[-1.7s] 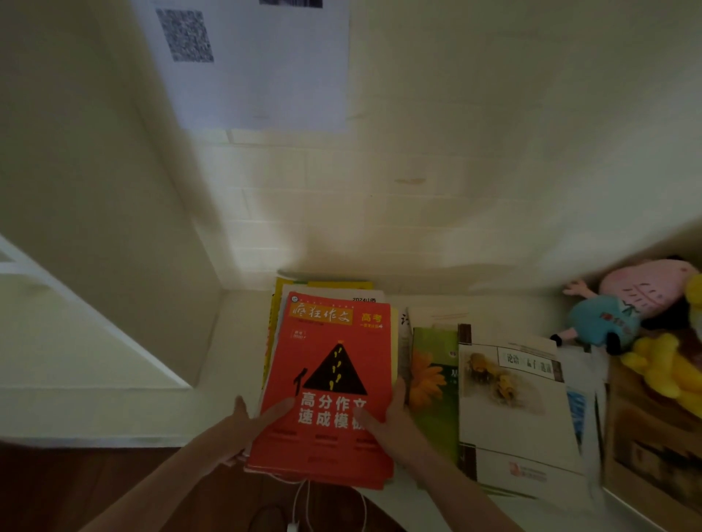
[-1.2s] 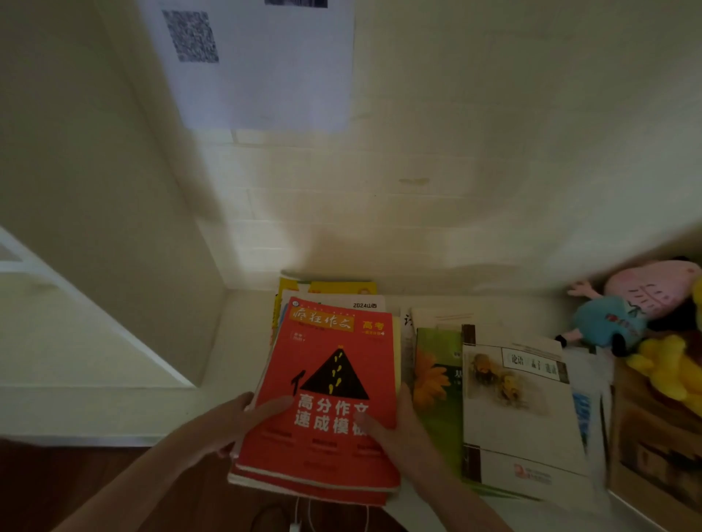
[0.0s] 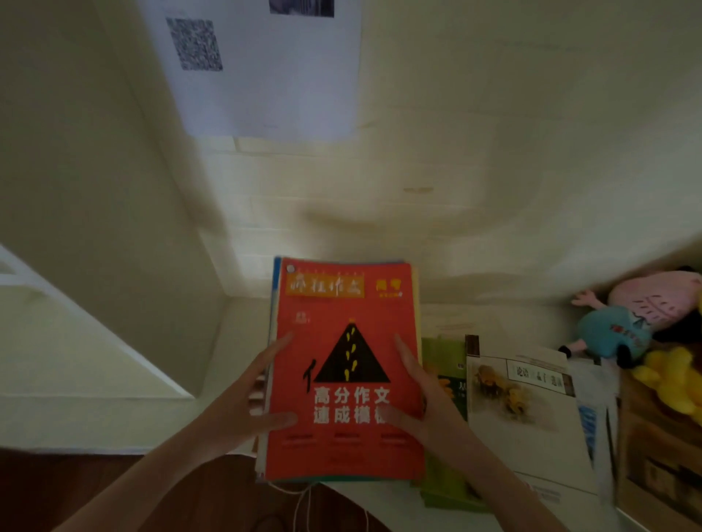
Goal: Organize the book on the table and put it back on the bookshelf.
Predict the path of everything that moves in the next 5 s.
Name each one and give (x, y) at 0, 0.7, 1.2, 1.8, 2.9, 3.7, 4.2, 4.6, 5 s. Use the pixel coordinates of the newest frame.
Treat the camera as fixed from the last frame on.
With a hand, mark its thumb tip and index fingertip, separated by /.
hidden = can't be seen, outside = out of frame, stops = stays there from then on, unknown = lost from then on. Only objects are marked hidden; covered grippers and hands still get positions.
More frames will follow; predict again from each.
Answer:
stack of magazines with red cover: (344, 371) (340, 373) (337, 384) (329, 382) (336, 376) (335, 378) (334, 364) (388, 337) (526, 408)
pale green and blue exam book: (274, 318) (337, 278) (333, 295) (332, 296) (338, 284) (341, 284) (336, 267) (392, 284) (446, 299)
left hand: (302, 417)/(290, 335) (297, 416)/(288, 359) (293, 379)/(274, 327) (292, 386)/(266, 312) (292, 398)/(287, 338) (278, 305)/(284, 279) (294, 378)/(271, 323) (346, 324)/(322, 297) (485, 399)/(454, 363)
right hand: (374, 406)/(397, 331) (367, 408)/(375, 361) (378, 403)/(370, 365) (369, 375)/(382, 321) (371, 381)/(374, 339) (376, 369)/(375, 334) (371, 367)/(420, 295) (428, 321)/(449, 291) (569, 401)/(563, 376)

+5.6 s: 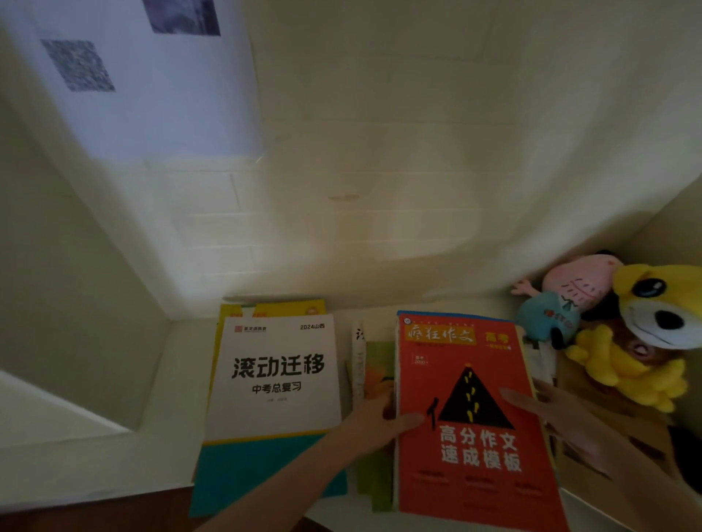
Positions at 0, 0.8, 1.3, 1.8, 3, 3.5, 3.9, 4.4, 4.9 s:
stack of magazines with red cover: (472, 419) (461, 402) (461, 402) (461, 402) (461, 402) (461, 402) (461, 402) (461, 402) hidden
white and teal math workbook with yellow book: (274, 404) (277, 404) (281, 385) (280, 383) (257, 341) (263, 318) (244, 308) (107, 294) hidden
pale green and blue exam book: (452, 316) (430, 313) (430, 313) (430, 313) (430, 313) (430, 313) hidden hidden hidden
left hand: (425, 413)/(419, 388) (233, 413)/(216, 375) (226, 379)/(220, 360) (242, 407)/(220, 348) (193, 358)/(183, 327) (199, 345)/(157, 297) (172, 351)/(177, 303) (67, 386)/outside unknown
right hand: (496, 389)/(505, 375) (296, 395)/(326, 336) (294, 376)/(336, 325) (316, 373)/(339, 324) (291, 346)/(294, 333) (315, 333)/(300, 311) (314, 325)/(294, 300) (293, 293)/(217, 243) unknown

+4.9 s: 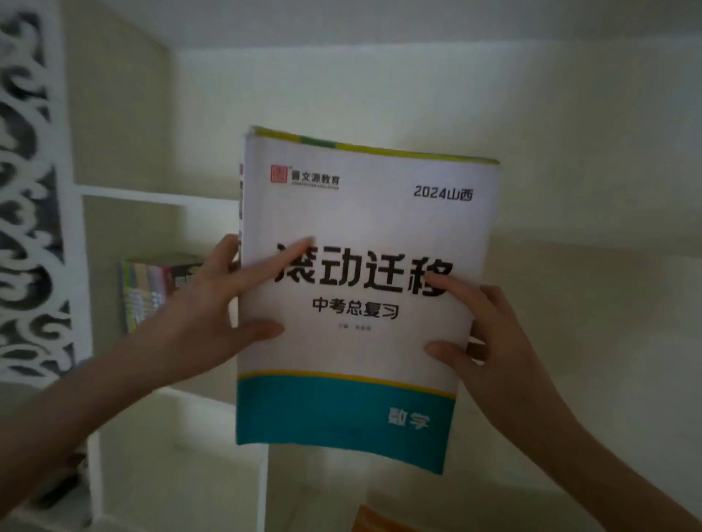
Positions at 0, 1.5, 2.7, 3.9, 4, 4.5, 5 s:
white and teal math workbook with yellow book: (360, 302) (166, 109) (143, 114) (134, 108) (135, 107) (130, 108) (128, 107)
left hand: (279, 330)/(301, 248) (122, 107)/(119, 45) (117, 171)/(104, 110) (101, 172)/(98, 113) (104, 173)/(98, 113) (104, 175)/(88, 111) (174, 162)/(170, 123)
right hand: (427, 342)/(429, 286) (211, 135)/(207, 100) (174, 194)/(180, 165) (174, 189)/(188, 145) (173, 189)/(186, 144) (167, 181)/(174, 139) (177, 139)/(198, 108)

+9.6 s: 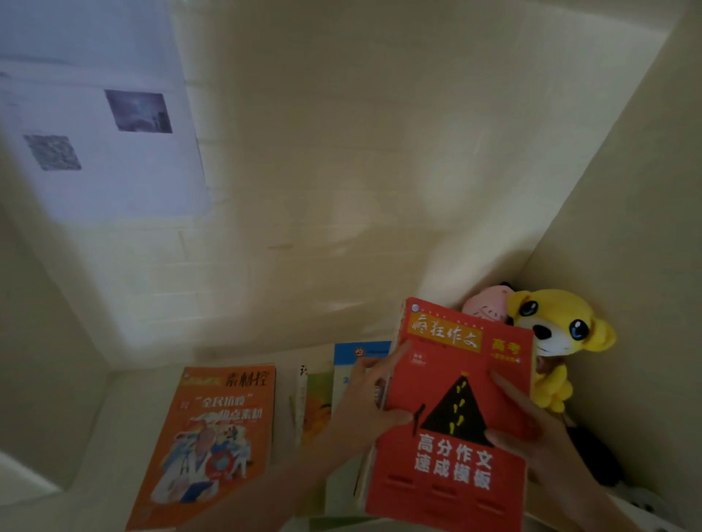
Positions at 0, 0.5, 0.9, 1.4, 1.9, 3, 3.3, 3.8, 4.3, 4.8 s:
stack of magazines with red cover: (455, 417) (234, 415) (225, 449) (223, 437) (223, 437) (223, 437) (223, 437) hidden hidden hidden
pale green and blue exam book: (356, 422) (356, 422) (356, 422) (387, 412) (401, 413) (177, 237) hidden hidden hidden hidden
left hand: (418, 411)/(406, 340) (203, 436)/(195, 364) (210, 436)/(186, 393) (356, 433)/(348, 380) (366, 433)/(365, 380) (193, 282)/(176, 172) outside unknown
right hand: (481, 439)/(487, 376) (271, 423)/(266, 374) (269, 438)/(268, 394) (433, 426)/(446, 388) (429, 455)/(434, 406) (355, 281)/(361, 194) (121, 289)/(121, 145) unknown

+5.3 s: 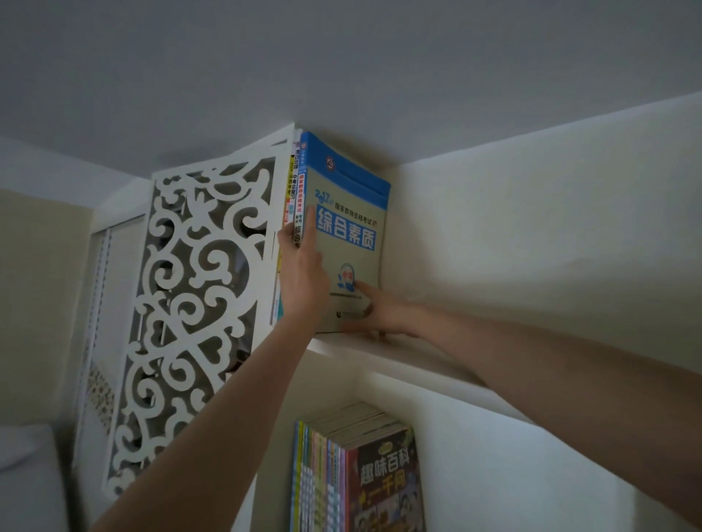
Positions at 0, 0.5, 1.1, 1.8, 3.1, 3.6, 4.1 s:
left hand: (310, 253)/(306, 201) (328, 310)/(323, 252) (374, 323)/(363, 261) unknown
right hand: (346, 328)/(352, 284) (341, 322)/(369, 263) (379, 309)/(408, 224) unknown

